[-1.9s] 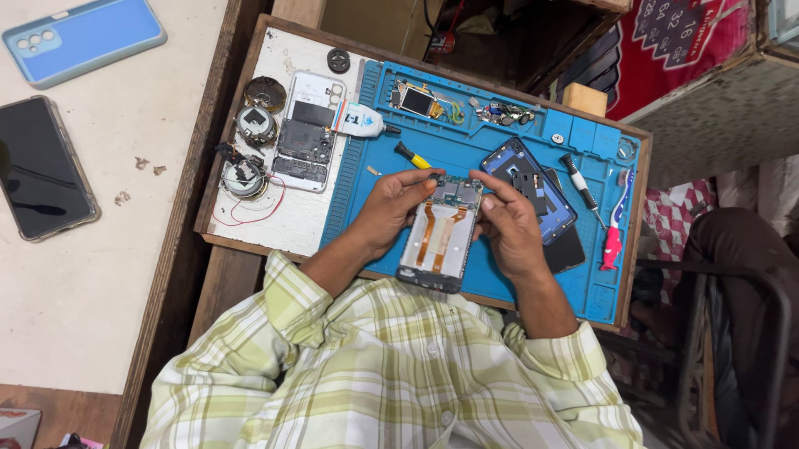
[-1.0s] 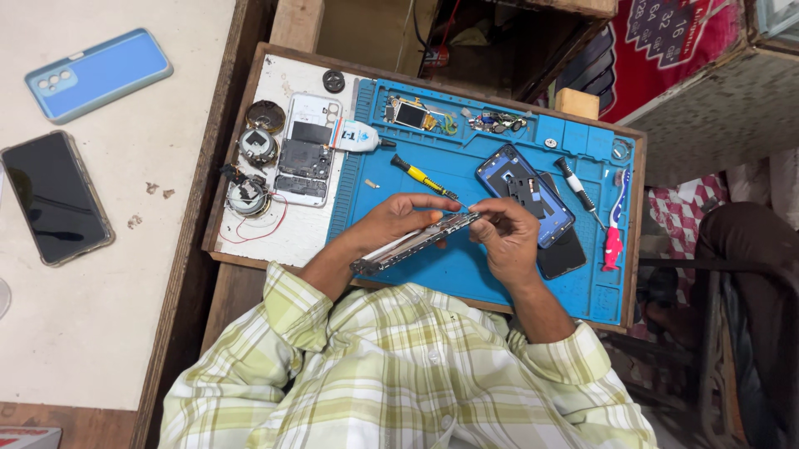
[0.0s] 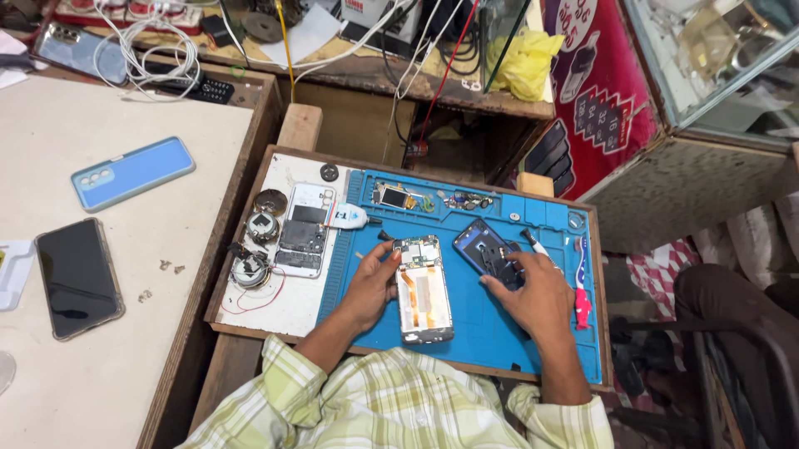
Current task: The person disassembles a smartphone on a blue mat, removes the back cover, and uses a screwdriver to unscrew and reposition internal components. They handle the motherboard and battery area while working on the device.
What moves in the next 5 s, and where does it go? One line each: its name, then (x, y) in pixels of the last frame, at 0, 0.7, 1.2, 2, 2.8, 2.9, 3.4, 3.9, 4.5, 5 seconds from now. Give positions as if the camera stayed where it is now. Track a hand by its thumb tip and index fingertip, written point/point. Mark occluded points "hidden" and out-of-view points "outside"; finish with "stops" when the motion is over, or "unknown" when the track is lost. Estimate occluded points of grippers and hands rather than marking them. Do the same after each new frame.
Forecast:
opened phone chassis with orange flex cables: (422, 289) (437, 290) (440, 294) (440, 295) (435, 300) stops
black plastic motherboard cover: (494, 258) (494, 258) (494, 258) (491, 252) (500, 257) (501, 259) (483, 266) (436, 274) (435, 278) (433, 280)
left hand: (401, 248)/(410, 243) (414, 262)/(416, 238) (421, 268)/(424, 241) (422, 268)/(425, 242) (422, 277)/(423, 249) (422, 278)/(423, 249) (421, 284)/(428, 260) (433, 294)/(428, 292) (428, 285)/(424, 289) (425, 285)/(417, 291)
right hand: (483, 281)/(512, 258) (495, 270)/(512, 249) (495, 272)/(512, 250) (492, 272)/(506, 245) (493, 270)/(510, 242) (494, 269)/(508, 243) (482, 271)/(483, 248) (447, 279)/(452, 258) (447, 286)/(448, 255) (441, 302)/(447, 259)

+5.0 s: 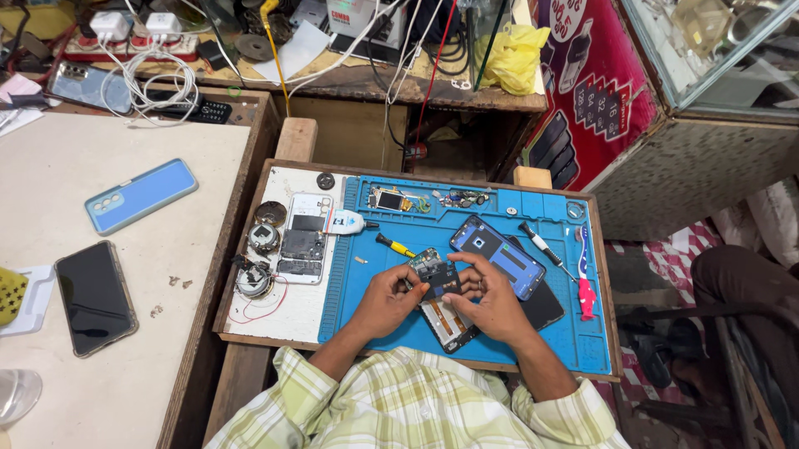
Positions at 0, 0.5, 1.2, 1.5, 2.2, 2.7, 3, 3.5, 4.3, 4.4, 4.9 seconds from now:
right hand: (445, 300)/(448, 257) (447, 299)/(448, 256) (447, 303)/(448, 261) (448, 302)/(447, 258) (447, 293)/(447, 256) (446, 295)/(444, 258) (447, 289)/(448, 253) (449, 286)/(447, 260) (432, 302)/(448, 254) stops

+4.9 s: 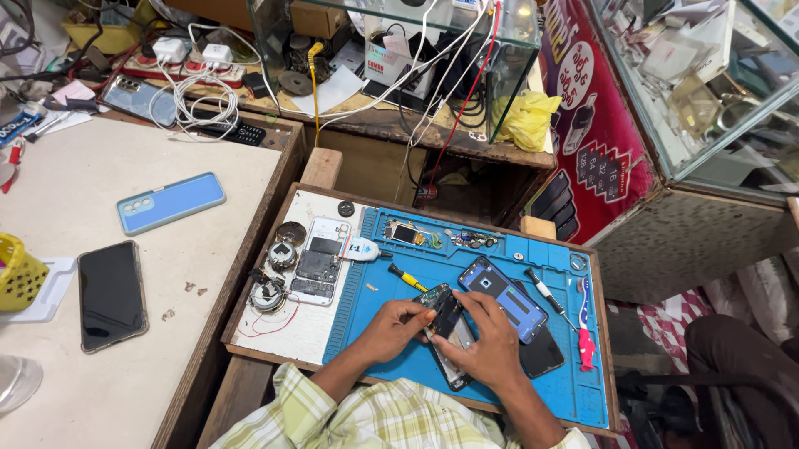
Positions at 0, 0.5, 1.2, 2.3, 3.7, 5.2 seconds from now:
opened phone chassis with orange flex cables: (449, 335) (450, 336) (442, 314) (448, 323) stops
black plastic motherboard cover: (446, 313) (469, 298) (477, 300) (482, 300) (487, 302) (503, 295)
left hand: (438, 312)/(441, 324) (437, 315)/(448, 301) (427, 315)/(421, 271) (426, 307)/(433, 282) (420, 303)/(434, 281) (424, 305)/(439, 279)
right hand: (437, 340)/(457, 292) (455, 327)/(476, 285) (479, 313)/(476, 283) (500, 310)/(473, 289) (509, 309)/(480, 285) (539, 307)/(493, 282)

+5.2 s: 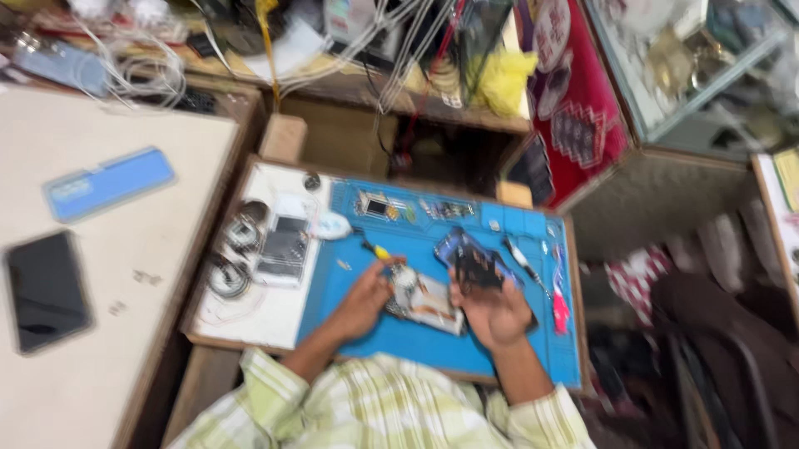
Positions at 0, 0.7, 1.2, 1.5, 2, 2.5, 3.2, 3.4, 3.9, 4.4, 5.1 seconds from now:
opened phone chassis with orange flex cables: (426, 301) (422, 297) (425, 297) (425, 299) (424, 303) (425, 303) (424, 303) (416, 310) (363, 282) (420, 303) (418, 308)
black plastic motherboard cover: (478, 267) (484, 261) (499, 238) (490, 243) (503, 250) (494, 254) (565, 251) (554, 254) (541, 253) (531, 251) (512, 257)
left hand: (397, 280)/(412, 253) (400, 275)/(409, 259) (400, 273)/(409, 259) (399, 280)/(410, 259) (399, 281)/(411, 261) (399, 283)/(411, 262) (399, 283)/(412, 262) (383, 283)/(397, 261) (316, 259)/(329, 233) (384, 281)/(394, 262) (392, 288)/(402, 268)
right hand: (515, 278)/(468, 253) (522, 264)/(474, 251) (530, 245)/(490, 235) (514, 258)/(488, 234) (526, 270)/(502, 233) (492, 292)/(484, 248) (600, 269)/(551, 237) (596, 271)/(542, 242) (582, 269)/(531, 245) (566, 269)/(520, 248) (553, 265)/(497, 249)

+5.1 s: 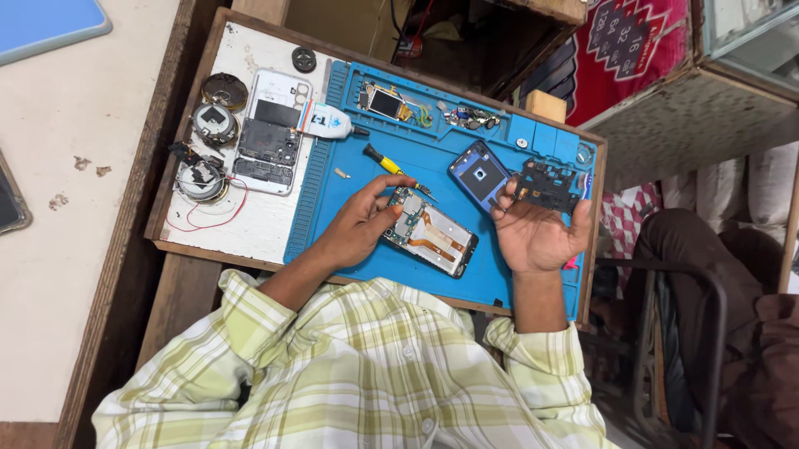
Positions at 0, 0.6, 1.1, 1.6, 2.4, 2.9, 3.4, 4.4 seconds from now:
black plastic motherboard cover: (547, 187) (403, 213) (401, 216) (405, 214) (401, 209) (403, 207) (405, 212) (405, 220)
left hand: (400, 209)/(413, 185) (378, 181)/(416, 178) (395, 190)/(418, 182) (403, 204)/(417, 179) (406, 220)/(410, 175) (410, 221)/(411, 169) (410, 225)/(419, 183) (408, 204)/(415, 192)
right hand: (594, 202)/(530, 176) (399, 247)/(420, 203) (390, 249)/(413, 203) (402, 247)/(416, 202) (415, 227)/(422, 201) (418, 225)/(426, 197) (429, 201)/(428, 198) (555, 185)/(563, 174)

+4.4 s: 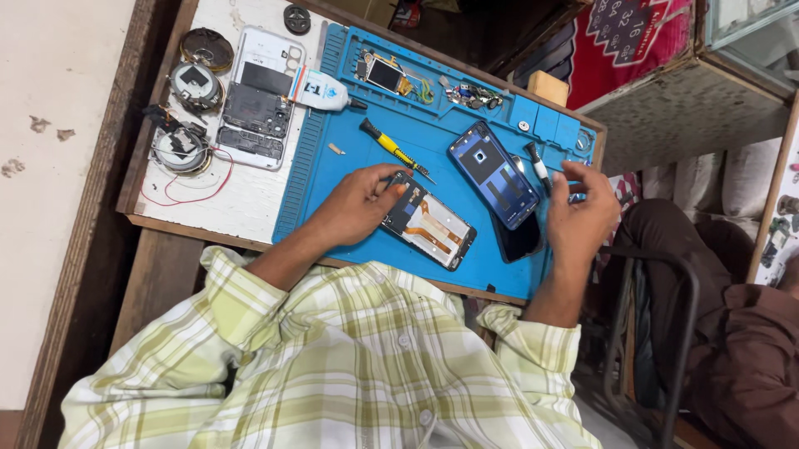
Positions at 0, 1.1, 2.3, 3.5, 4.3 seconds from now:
white and black screwdriver: (541, 170) (482, 209) (470, 210) (446, 209) (448, 211)
left hand: (406, 188)/(413, 174) (410, 208)/(419, 162) (406, 227)/(421, 176) stops
right hand: (555, 175)/(564, 164) (462, 214)/(532, 198) (450, 216)/(507, 199) (436, 216)/(475, 200) (446, 226)/(482, 205)

